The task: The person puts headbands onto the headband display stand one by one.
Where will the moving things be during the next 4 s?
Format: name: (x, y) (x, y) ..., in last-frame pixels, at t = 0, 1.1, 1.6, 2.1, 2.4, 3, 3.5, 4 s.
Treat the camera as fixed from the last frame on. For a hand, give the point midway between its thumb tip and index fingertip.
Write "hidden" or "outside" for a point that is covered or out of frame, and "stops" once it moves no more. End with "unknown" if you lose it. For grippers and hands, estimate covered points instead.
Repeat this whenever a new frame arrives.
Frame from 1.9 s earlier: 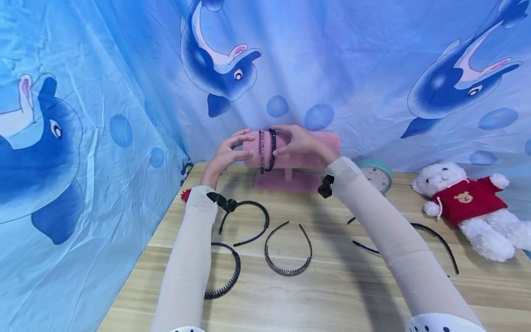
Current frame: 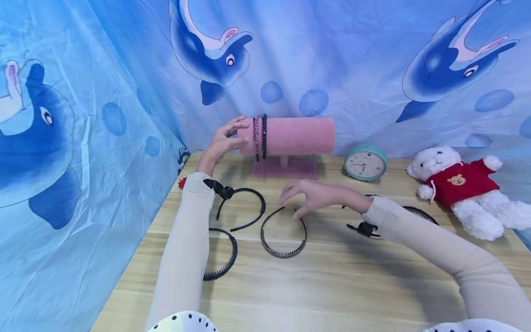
pink beaded toothed headband: (283, 255) (283, 254) (280, 256) (285, 227) (290, 206) (309, 177) (316, 162) (329, 153)
right hand: (282, 213) (297, 255) (295, 254) (296, 229) (301, 207) (317, 179) (327, 165) (340, 157)

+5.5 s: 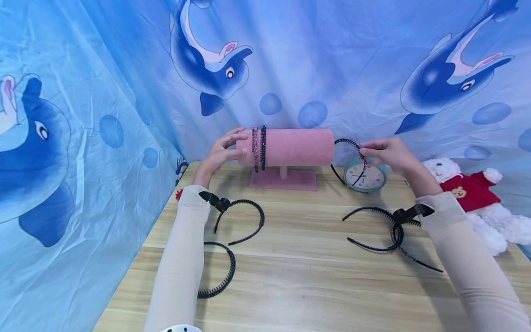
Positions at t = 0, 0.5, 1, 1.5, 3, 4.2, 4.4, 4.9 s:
pink beaded toothed headband: (351, 142) (350, 134) (346, 133) (338, 139) (331, 142) (326, 144) (323, 144) (313, 144)
right hand: (358, 148) (352, 140) (345, 135) (337, 139) (328, 136) (322, 140) (319, 141) (308, 141)

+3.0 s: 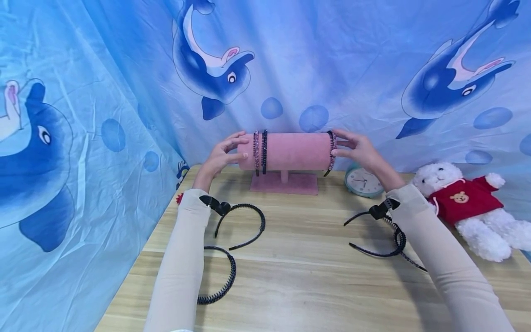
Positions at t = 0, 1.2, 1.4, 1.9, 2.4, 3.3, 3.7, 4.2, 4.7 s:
pink beaded toothed headband: (333, 146) (327, 148) (324, 148) (314, 148) (301, 149) (280, 149) (273, 149) stops
right hand: (330, 140) (323, 144) (320, 145) (309, 145) (295, 146) (274, 143) (267, 143) (267, 143) (258, 181)

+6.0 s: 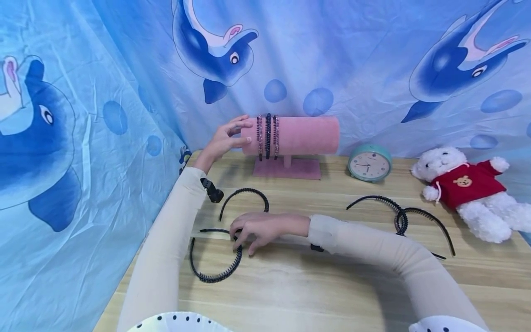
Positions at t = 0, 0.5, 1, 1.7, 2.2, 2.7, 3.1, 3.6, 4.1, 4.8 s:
dark beaded toothed headband: (227, 274) (240, 277) (245, 279) (243, 252) (250, 218) (266, 178) (281, 160) (315, 147) (344, 146) (373, 145)
right hand: (235, 256) (250, 255) (255, 255) (259, 233) (270, 212) (284, 184) (299, 169) (326, 157) (352, 157) (377, 153)

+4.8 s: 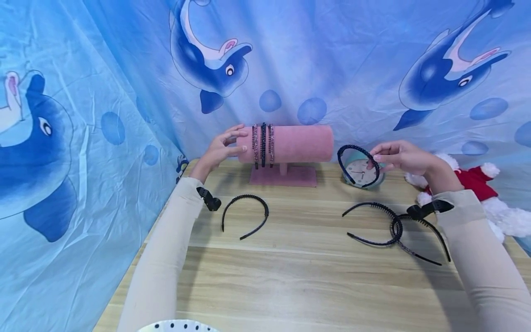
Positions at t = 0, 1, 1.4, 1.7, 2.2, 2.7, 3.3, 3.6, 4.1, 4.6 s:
dark beaded toothed headband: (365, 152) (344, 137) (336, 138) (333, 138) (331, 139) (329, 139) (329, 141) (329, 141) (329, 141) (321, 141)
right hand: (369, 160) (343, 143) (334, 140) (332, 140) (331, 140) (329, 139) (326, 134) (326, 134) (327, 135) (317, 137)

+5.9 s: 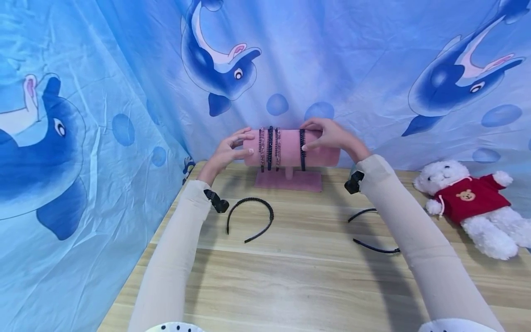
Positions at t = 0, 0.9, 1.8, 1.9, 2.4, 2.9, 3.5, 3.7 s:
dark beaded toothed headband: (302, 147) (291, 147) (285, 147) stops
right hand: (299, 137) (287, 137) (281, 137) (281, 137) (282, 136) (281, 161) (272, 205) (266, 209)

